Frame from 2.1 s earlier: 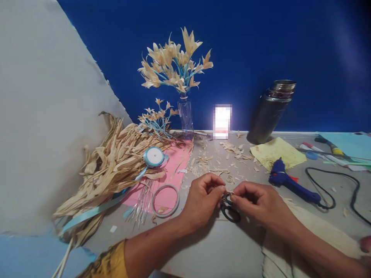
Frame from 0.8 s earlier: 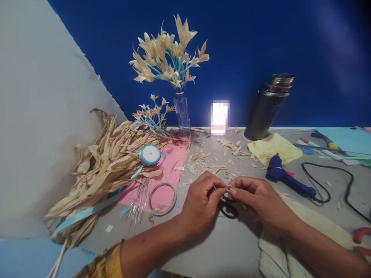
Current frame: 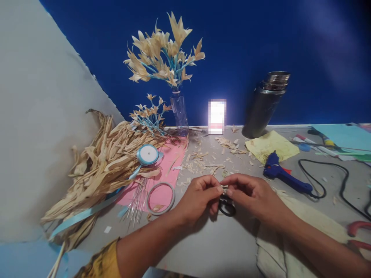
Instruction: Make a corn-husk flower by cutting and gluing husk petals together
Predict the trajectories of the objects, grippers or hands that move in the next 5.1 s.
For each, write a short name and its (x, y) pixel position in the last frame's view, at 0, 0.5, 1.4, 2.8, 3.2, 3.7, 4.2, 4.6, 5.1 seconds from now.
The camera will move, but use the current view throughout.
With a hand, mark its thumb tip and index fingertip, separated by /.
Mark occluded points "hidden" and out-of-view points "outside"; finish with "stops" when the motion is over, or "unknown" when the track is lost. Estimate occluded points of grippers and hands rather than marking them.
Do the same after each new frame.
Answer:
left hand: (225, 187)/(219, 193) (227, 187)/(219, 193) (225, 186)/(219, 192) (211, 172)/(212, 177) (226, 190)/(225, 189) (224, 190)/(224, 190) (227, 189)/(226, 200) (224, 187)/(228, 192) (226, 190)/(222, 181)
right hand: (226, 190)/(220, 187) (230, 189)/(224, 193) (231, 189)/(219, 188) (236, 182)/(233, 188) (234, 187)/(229, 191) (235, 183)/(232, 188) (232, 189)/(228, 194) (235, 184)/(231, 189) (231, 192)/(220, 185)

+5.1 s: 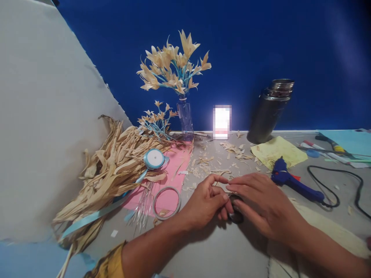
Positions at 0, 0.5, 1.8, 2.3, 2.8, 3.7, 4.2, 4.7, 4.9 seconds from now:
black-handled scissors: (234, 212) (234, 212) (234, 212) (234, 212) (234, 212) (228, 208) (239, 202) (249, 191) (246, 197)
thin corn-husk strip: (229, 194) (231, 195) (232, 195) (231, 194) (229, 195) (217, 198) (215, 196) (210, 186) (212, 187)
left hand: (234, 195)/(229, 186) (233, 197)/(231, 185) (238, 201)/(230, 202) (241, 202)/(230, 194) (239, 200)/(228, 197) (220, 181)/(217, 188) (220, 181)/(214, 188) (211, 170)/(208, 179) (211, 171)/(207, 179)
right hand: (239, 197)/(227, 191) (238, 197)/(233, 201) (239, 193)/(237, 199) (233, 195)/(234, 206) (232, 196)/(233, 206) (239, 213)/(238, 208) (257, 208)/(257, 211) (264, 206)/(262, 201) (267, 210)/(268, 209)

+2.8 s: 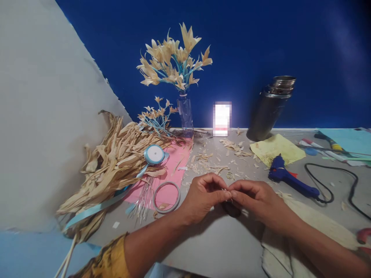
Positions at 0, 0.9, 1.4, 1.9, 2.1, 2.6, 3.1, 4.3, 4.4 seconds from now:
black-handled scissors: (230, 208) (226, 202) (237, 197) (246, 186) (244, 192) (243, 192) (241, 200) (229, 205) (228, 211)
thin corn-husk strip: (227, 190) (216, 192) (214, 191) (209, 181) (210, 182) (204, 183) (213, 182) stops
left hand: (237, 194)/(226, 191) (219, 176)/(216, 183) (218, 176)/(213, 183) (210, 166)/(207, 174) (210, 167)/(206, 175) (209, 166)/(214, 171) (208, 167)/(218, 169) (213, 170)/(208, 172) (216, 172)/(211, 174)
right hand: (230, 191)/(231, 201) (236, 207)/(235, 202) (254, 202)/(254, 206) (261, 201)/(259, 196) (263, 204)/(264, 204) (259, 204)/(264, 206) (255, 211)/(254, 214) (246, 215)/(243, 214) (246, 219)/(242, 216)

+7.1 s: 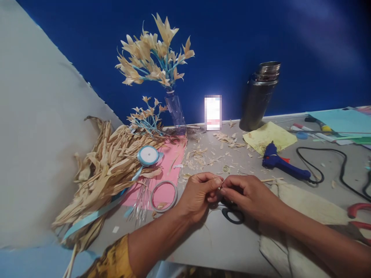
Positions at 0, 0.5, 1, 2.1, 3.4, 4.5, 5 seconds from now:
thin corn-husk strip: (221, 187) (221, 189) hidden (220, 188) (221, 185) (227, 179) (224, 178)
left hand: (227, 182)/(221, 185) (224, 181)/(220, 184) (226, 180)/(229, 181) (229, 189)/(216, 189) (229, 185)/(223, 191) (227, 178)/(225, 180) unknown
right hand: (222, 190)/(227, 199) (219, 188)/(221, 198) (220, 188)/(222, 199) (221, 197)/(221, 198) (222, 184)/(227, 190) (231, 181)/(226, 167) unknown

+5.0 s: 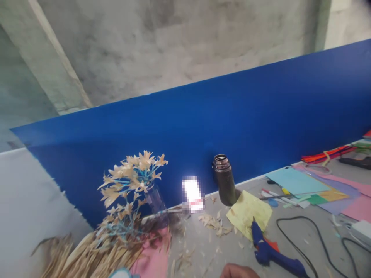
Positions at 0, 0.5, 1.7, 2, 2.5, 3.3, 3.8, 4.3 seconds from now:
small corn-husk petal: hidden hidden hidden hidden (220, 220) (218, 248) outside (215, 277)

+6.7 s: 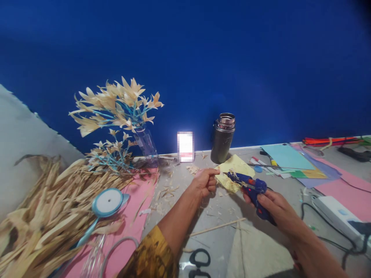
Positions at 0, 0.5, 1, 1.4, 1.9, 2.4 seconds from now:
blue hot glue gun: (255, 191) (253, 190) (253, 191) (254, 191) (238, 195) (243, 200)
small corn-husk petal: (221, 172) (220, 172) (220, 172) (220, 172) (224, 172) (235, 182)
left hand: (221, 172)/(210, 174) (221, 172)/(209, 173) (221, 172)/(209, 173) (221, 171)/(208, 173) (226, 170)/(221, 174) (236, 183)/(234, 187)
right hand: (254, 195)/(244, 201) (254, 195)/(246, 203) (253, 195)/(247, 204) (255, 195)/(247, 203) (243, 197)/(240, 191) (238, 183)/(238, 188)

